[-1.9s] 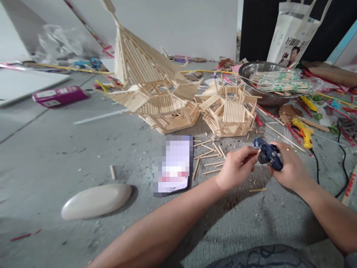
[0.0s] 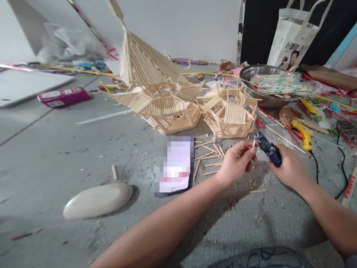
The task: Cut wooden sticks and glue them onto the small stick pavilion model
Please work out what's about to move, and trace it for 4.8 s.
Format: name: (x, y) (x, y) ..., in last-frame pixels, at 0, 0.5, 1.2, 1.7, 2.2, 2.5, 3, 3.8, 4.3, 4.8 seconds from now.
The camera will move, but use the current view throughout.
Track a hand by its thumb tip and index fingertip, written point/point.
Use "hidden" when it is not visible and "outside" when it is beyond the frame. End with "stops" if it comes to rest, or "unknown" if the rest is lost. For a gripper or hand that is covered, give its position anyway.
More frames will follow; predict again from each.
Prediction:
blue pipe cutter: (269, 150) (270, 149) (264, 156) (266, 159) stops
short wooden stick: (254, 145) (247, 129) (247, 121) (250, 121) (248, 121) (248, 122) (248, 122) (248, 122) (259, 130) (259, 153)
left hand: (258, 148)/(256, 150) (251, 134)/(249, 142) (250, 124)/(249, 132) (249, 122)/(249, 131) (250, 122)/(249, 130) (251, 126)/(249, 130) (251, 125)/(249, 131) (251, 124)/(250, 130) (260, 138)/(256, 142) (259, 160)/(259, 163)
right hand: (271, 159)/(272, 147) (274, 157)/(273, 143) (261, 165)/(266, 146) (259, 126)/(252, 122) (251, 120)/(246, 119) (251, 120)/(247, 119) (251, 121)/(246, 119) (250, 120)/(246, 118) (262, 131)/(260, 125) (259, 154)/(259, 153)

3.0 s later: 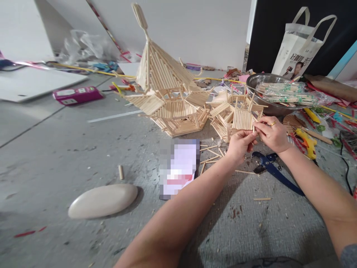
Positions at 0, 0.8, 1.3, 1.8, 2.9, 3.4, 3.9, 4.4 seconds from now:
blue pipe cutter: (269, 165) (269, 165) (269, 165) (269, 165) (278, 152) (281, 140) (274, 143) (275, 147)
short wooden stick: (254, 129) (254, 129) (265, 137) (265, 160) (240, 140) (243, 143) (245, 148) (245, 151)
left hand: (257, 132)/(255, 137) (257, 131)/(255, 136) (266, 145)/(262, 149) (265, 167)/(264, 170) (238, 144)/(239, 148) (246, 149)/(246, 153) (251, 152)/(248, 160) (250, 155)/(248, 162)
right hand: (258, 127)/(252, 125) (257, 126)/(252, 124) (268, 138)/(266, 132) (265, 160)/(265, 160) (286, 164)/(285, 158) (292, 160)/(283, 158) (272, 164)/(259, 154) (269, 170)/(254, 155)

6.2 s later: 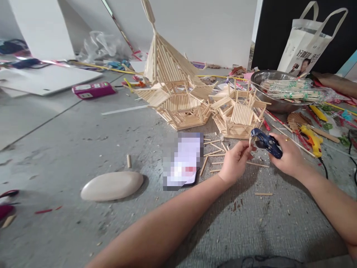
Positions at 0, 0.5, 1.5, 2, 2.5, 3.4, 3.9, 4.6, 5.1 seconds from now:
blue pipe cutter: (267, 143) (262, 149) (261, 149) (261, 150) (261, 149) (261, 150) (261, 150) (262, 150) (263, 147)
short wooden stick: (250, 141) (249, 149) hidden hidden hidden hidden hidden hidden (254, 144)
left hand: (252, 148)/(253, 148) (252, 154)/(254, 153) (254, 156)/(255, 158) (254, 156)/(254, 158) (254, 156)/(253, 159) (254, 157)/(254, 159) (253, 156)/(255, 159) (256, 156)/(255, 160) (255, 151)/(254, 153)
right hand: (272, 154)/(268, 136) (268, 158)/(263, 142) (267, 159)/(263, 142) (267, 160)/(263, 142) (267, 159)/(263, 142) (268, 159)/(263, 142) (268, 160)/(263, 145) (268, 161)/(267, 154) (265, 158)/(267, 159)

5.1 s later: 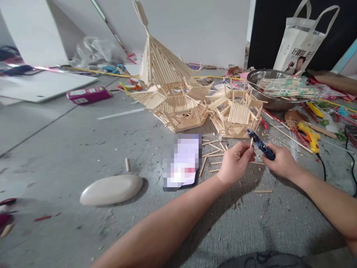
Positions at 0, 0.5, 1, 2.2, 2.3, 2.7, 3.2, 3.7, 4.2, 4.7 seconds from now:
blue pipe cutter: (261, 145) (278, 133) (282, 134) (258, 158) (259, 159) (262, 160) stops
short wooden stick: (252, 143) (254, 149) (250, 140) (251, 123) stops
left hand: (253, 150)/(252, 152) (255, 155)/(254, 159) (253, 146)/(251, 154) (254, 126)/(251, 136) (254, 125)/(251, 134) stops
right hand: (263, 156)/(265, 156) (269, 146)/(268, 146) (271, 143)/(271, 140) (262, 174)/(256, 149) (262, 168)/(256, 148) (258, 128)/(251, 124) (252, 123)/(248, 120) stops

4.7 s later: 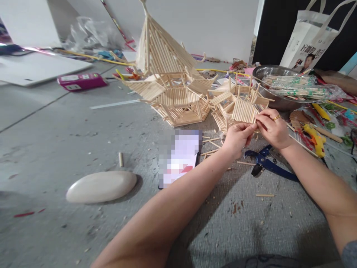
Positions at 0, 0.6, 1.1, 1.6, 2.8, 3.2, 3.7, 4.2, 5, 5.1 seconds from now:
blue pipe cutter: (265, 162) (265, 162) (265, 162) (265, 162) (265, 162) (265, 161) (287, 144) (276, 127) (273, 130) (268, 136)
short wooden stick: (255, 121) (256, 120) (257, 120) (256, 120) (270, 137) (249, 131) (250, 131) (247, 132) (252, 135) (253, 135)
left hand: (257, 124)/(254, 133) (257, 123)/(254, 131) (258, 123)/(256, 130) (258, 123)/(256, 130) (269, 146)/(266, 150) (249, 138)/(248, 143) (251, 140)/(250, 143) (251, 139)/(248, 147) (253, 143)/(251, 148) (253, 144)/(251, 148)
right hand: (258, 122)/(253, 119) (258, 121)/(253, 118) (258, 121)/(253, 117) (258, 121)/(253, 117) (266, 139)/(267, 145) (276, 173)/(282, 169) (296, 159)/(301, 157) (277, 145)/(276, 144) (275, 148)/(271, 133) (272, 150)/(268, 133)

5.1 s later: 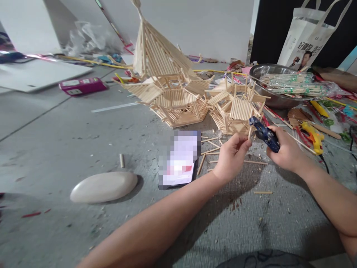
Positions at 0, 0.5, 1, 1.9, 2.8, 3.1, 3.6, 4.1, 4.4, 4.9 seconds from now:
blue pipe cutter: (265, 135) (261, 138) (260, 138) (260, 141) (260, 140) (260, 140) (260, 139) (262, 139) (272, 133) (261, 137)
short wooden stick: (249, 133) (251, 138) (250, 140) (252, 143) (251, 141) (251, 141) (251, 141) (252, 140) (255, 139) (251, 138)
left hand: (250, 143)/(248, 147) (251, 146)/(250, 147) (251, 146)/(250, 149) (253, 147)/(251, 153) (251, 145)/(249, 153) (251, 145)/(249, 152) (251, 145)/(249, 152) (251, 145)/(248, 153) (253, 146)/(251, 153) (251, 144)/(248, 149)
right hand: (269, 148)/(265, 131) (267, 151)/(262, 134) (267, 151)/(262, 136) (267, 152)/(266, 147) (268, 151)/(263, 140) (267, 151)/(263, 141) (267, 151)/(264, 140) (267, 152)/(270, 150) (268, 146)/(265, 145) (267, 150)/(263, 136)

